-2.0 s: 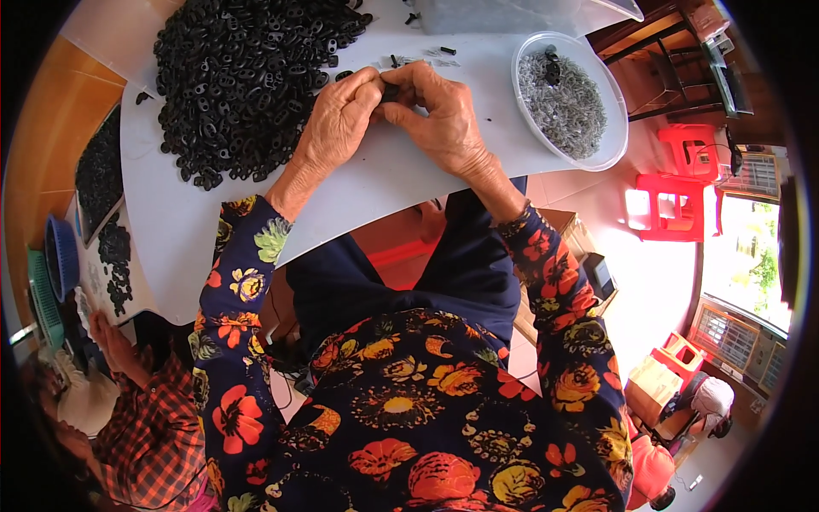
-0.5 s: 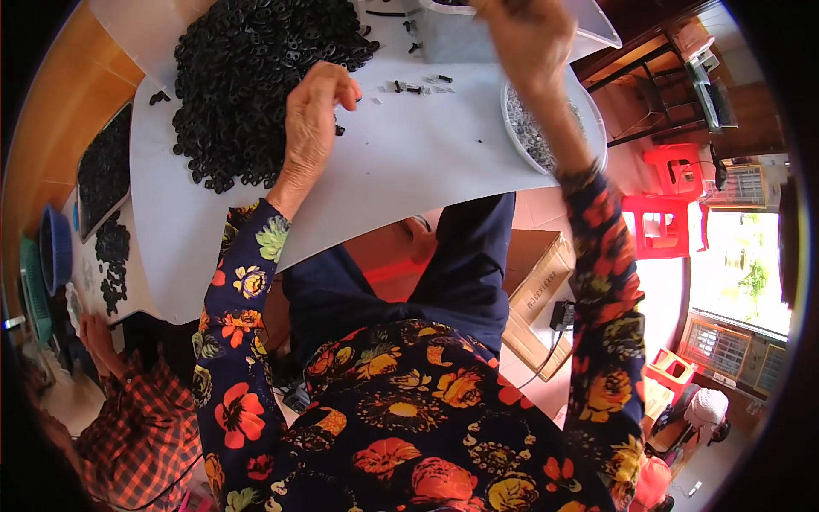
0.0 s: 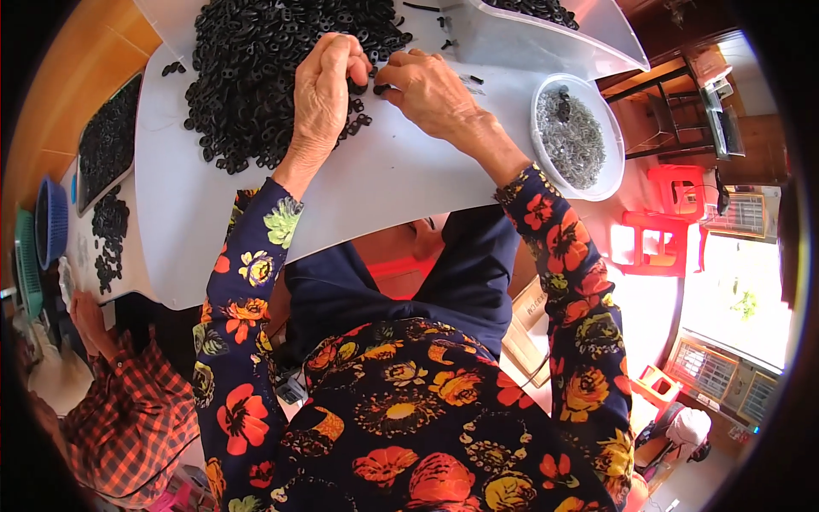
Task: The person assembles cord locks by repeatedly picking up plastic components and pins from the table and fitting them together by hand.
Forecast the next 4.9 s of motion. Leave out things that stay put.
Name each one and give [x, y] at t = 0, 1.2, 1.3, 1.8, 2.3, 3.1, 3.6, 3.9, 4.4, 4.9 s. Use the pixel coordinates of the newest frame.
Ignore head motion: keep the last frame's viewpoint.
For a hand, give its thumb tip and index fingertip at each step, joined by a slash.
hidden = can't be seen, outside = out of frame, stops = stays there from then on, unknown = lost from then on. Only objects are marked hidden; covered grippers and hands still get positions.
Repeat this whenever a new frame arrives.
black oval cord lock housing: [381, 88] [400, 108] [400, 108] [400, 108] [400, 108] [400, 108] [400, 108] hidden hidden hidden
black cord lock plunger: hidden [384, 51] [387, 54] [387, 64] [381, 63] [388, 73] [400, 87] [408, 96] [410, 95] [403, 89]
left hand: [341, 39]/[358, 57] [367, 48]/[371, 56] [379, 56]/[381, 58] [387, 68]/[392, 68] [376, 62]/[384, 59] [385, 71]/[392, 70] [395, 84]/[402, 85] [402, 94]/[409, 96] [402, 97]/[407, 96] [396, 88]/[403, 91]
right hand: [389, 89]/[383, 78] [397, 50]/[391, 48] [400, 51]/[391, 56] [398, 61]/[395, 60] [414, 54]/[411, 58] [425, 89]/[422, 81] [436, 113]/[430, 104] [430, 90]/[422, 82] [423, 90]/[415, 88] [457, 117]/[448, 112]

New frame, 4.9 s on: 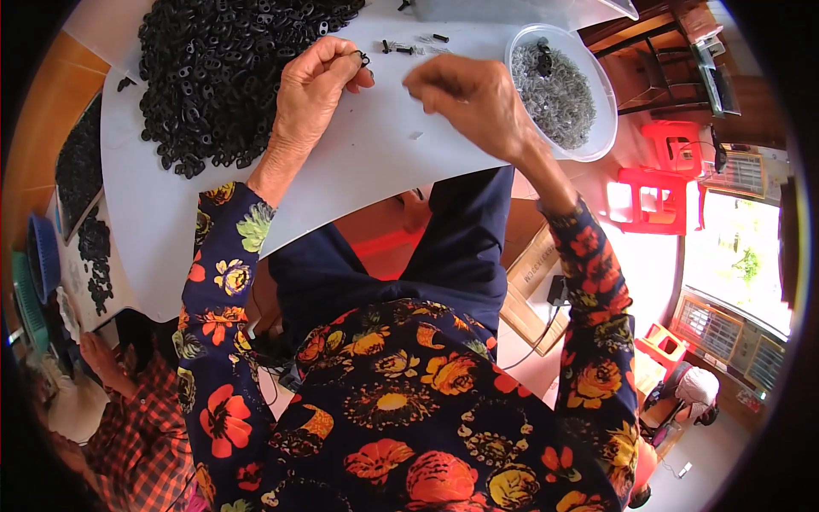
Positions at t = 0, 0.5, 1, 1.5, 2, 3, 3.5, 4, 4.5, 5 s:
black cord lock plunger: [362, 59] [364, 63] [371, 67] [375, 74] [375, 79] [374, 79] [374, 79] [375, 80] stops
small metal spring: [415, 134] [401, 98] [388, 64] [380, 71] [379, 73] [381, 74] [381, 75] [381, 75] [380, 67] hidden
left hand: [354, 58]/[363, 61] [358, 60]/[363, 62] [363, 66]/[371, 67] [367, 74]/[373, 77] [367, 75]/[372, 83] [367, 75]/[373, 83] [366, 75]/[372, 82] [367, 76]/[372, 83] [368, 74]/[373, 79] [373, 78]/[380, 79]
right hand: [424, 82]/[414, 77] [422, 129]/[423, 124] [397, 63]/[387, 60] [391, 66]/[384, 59] [390, 70]/[384, 60] [394, 69]/[386, 56] [392, 70]/[385, 59] [392, 72]/[385, 61] [389, 68]/[384, 67] [389, 67]/[383, 58]

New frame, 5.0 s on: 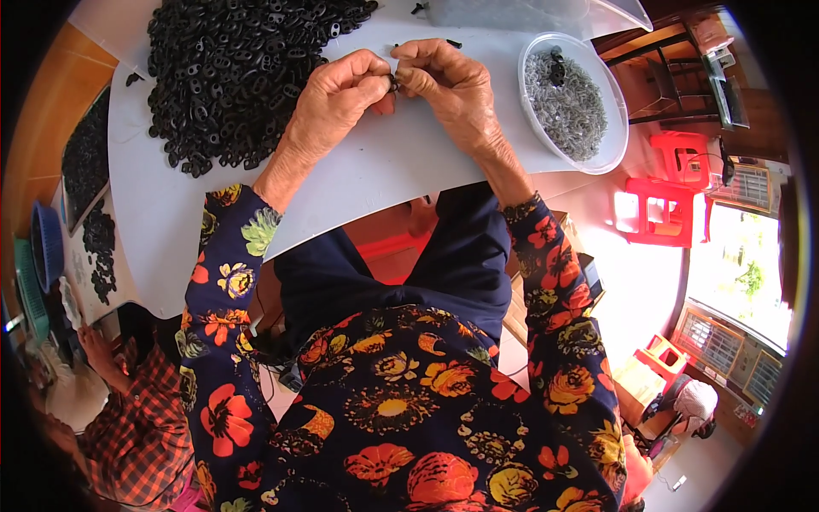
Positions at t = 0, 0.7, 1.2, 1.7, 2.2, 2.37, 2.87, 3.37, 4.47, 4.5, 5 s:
black oval cord lock housing: hidden hidden hidden [377, 81] [377, 81] [380, 77] [378, 52] [393, 59] [394, 69] stops
black cord lock plunger: [393, 83] [395, 82] [392, 78] [402, 59] [406, 57] [403, 58] [394, 67] [392, 72] hidden hidden hidden
left hand: [385, 81]/[392, 83] [386, 83]/[394, 82] [381, 82]/[389, 77] [367, 50]/[368, 52] [355, 67]/[366, 53] [371, 83]/[378, 69] [371, 44]/[381, 50] [388, 52]/[382, 61] [384, 56]/[377, 78] stops
right hand: [401, 71]/[396, 61] [400, 65]/[402, 74] [403, 63]/[401, 73] [405, 58]/[403, 66] [414, 52]/[407, 56] [413, 54]/[407, 58] [405, 66]/[399, 57] [402, 71]/[398, 47] [386, 86]/[391, 60] stops

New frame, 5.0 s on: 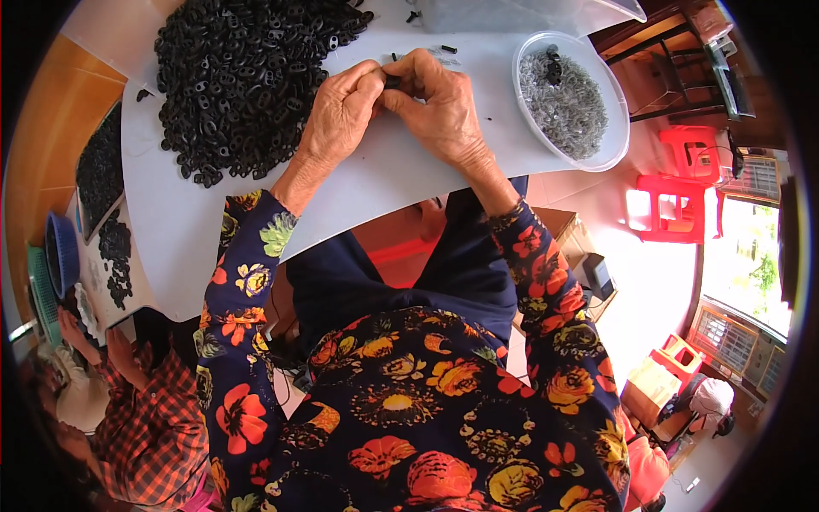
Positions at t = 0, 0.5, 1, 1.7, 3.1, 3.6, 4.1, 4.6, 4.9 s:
black cord lock plunger: hidden hidden hidden [357, 41] [385, 73] [385, 85] [429, 133] [398, 104] [398, 100]
left hand: [381, 73]/[379, 92] [381, 66]/[381, 89] [405, 101]/[400, 140] [415, 100]/[405, 142] [386, 85]/[396, 92] [381, 90]/[391, 95] [418, 135]/[421, 141] [391, 107]/[402, 115] [390, 103]/[399, 112]
right hand: [387, 93]/[394, 75] [384, 90]/[394, 74] outside [369, 36]/[360, 32] [393, 67]/[388, 61] [394, 76]/[388, 72] [388, 68]/[381, 62] [418, 90]/[414, 83] [417, 77]/[411, 68]

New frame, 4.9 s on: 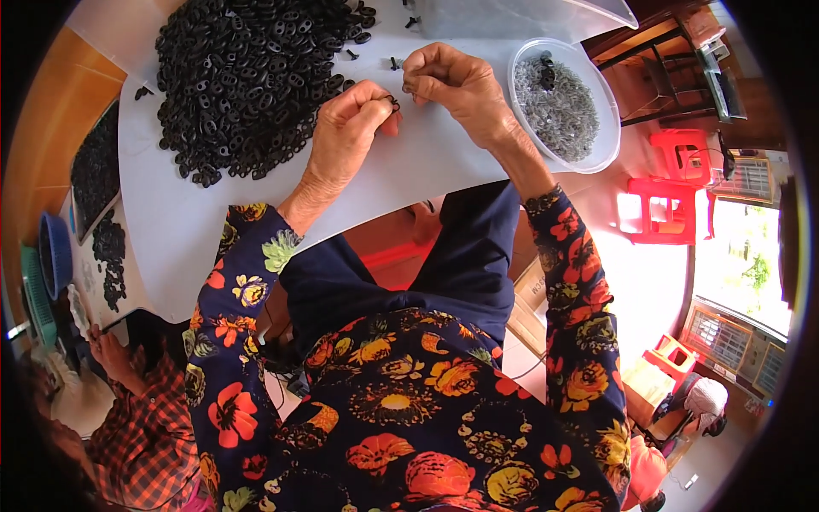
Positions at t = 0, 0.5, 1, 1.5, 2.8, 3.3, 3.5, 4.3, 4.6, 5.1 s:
black cord lock plunger: [393, 104] [392, 99] [388, 92] [387, 91] [388, 83] [382, 84] [384, 85] [395, 74] [391, 79] [384, 80]
black oval cord lock housing: [348, 84] [348, 84] [348, 84] [348, 84] [348, 84] [355, 76] [369, 71] [388, 71] stops
left hand: [385, 106]/[394, 115] [382, 100]/[391, 111] [382, 97]/[386, 103] [377, 96]/[383, 102] [331, 72]/[337, 61] [351, 85]/[359, 63] [361, 79]/[370, 59] [378, 80]/[390, 71] [367, 63]/[377, 54] [377, 63]/[378, 56]
right hand: [411, 81]/[405, 72] [401, 86]/[395, 70] [390, 78]/[391, 85] [386, 73]/[386, 82] [394, 79]/[393, 82] [387, 81]/[390, 87] [388, 80]/[391, 87] [406, 64]/[399, 70] [398, 72]/[396, 69] [394, 77]/[396, 65]

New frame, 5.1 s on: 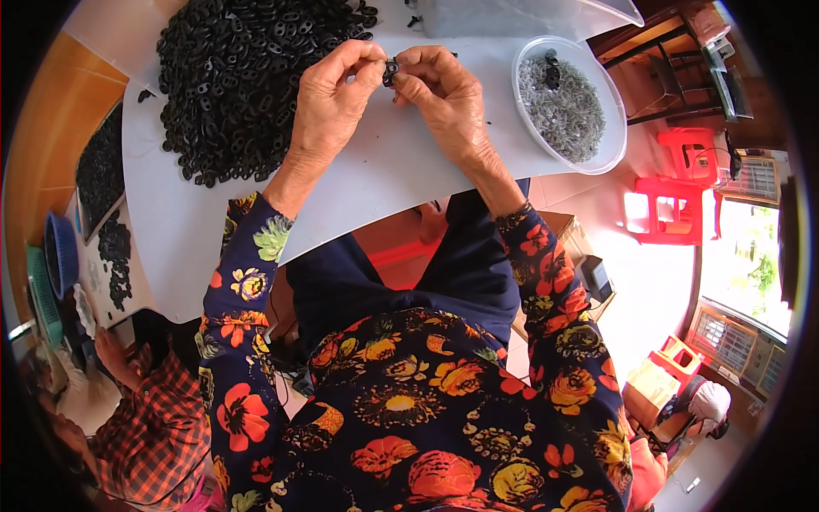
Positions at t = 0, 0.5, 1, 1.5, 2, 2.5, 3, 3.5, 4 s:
black oval cord lock housing: [390, 69] [392, 71] [391, 81] [392, 84] [387, 83] [391, 88] [392, 90] [389, 92] [388, 84]
left hand: [381, 63]/[382, 56] [388, 64]/[384, 75] [379, 66]/[380, 90] [381, 73]/[378, 96] stops
right hand: [399, 78]/[400, 65] [399, 80]/[400, 60] [382, 99]/[387, 71] [380, 102]/[389, 75] [387, 94]/[387, 76] [380, 106]/[388, 80] [380, 104]/[389, 83] [387, 99]/[397, 86] [386, 93]/[391, 84]

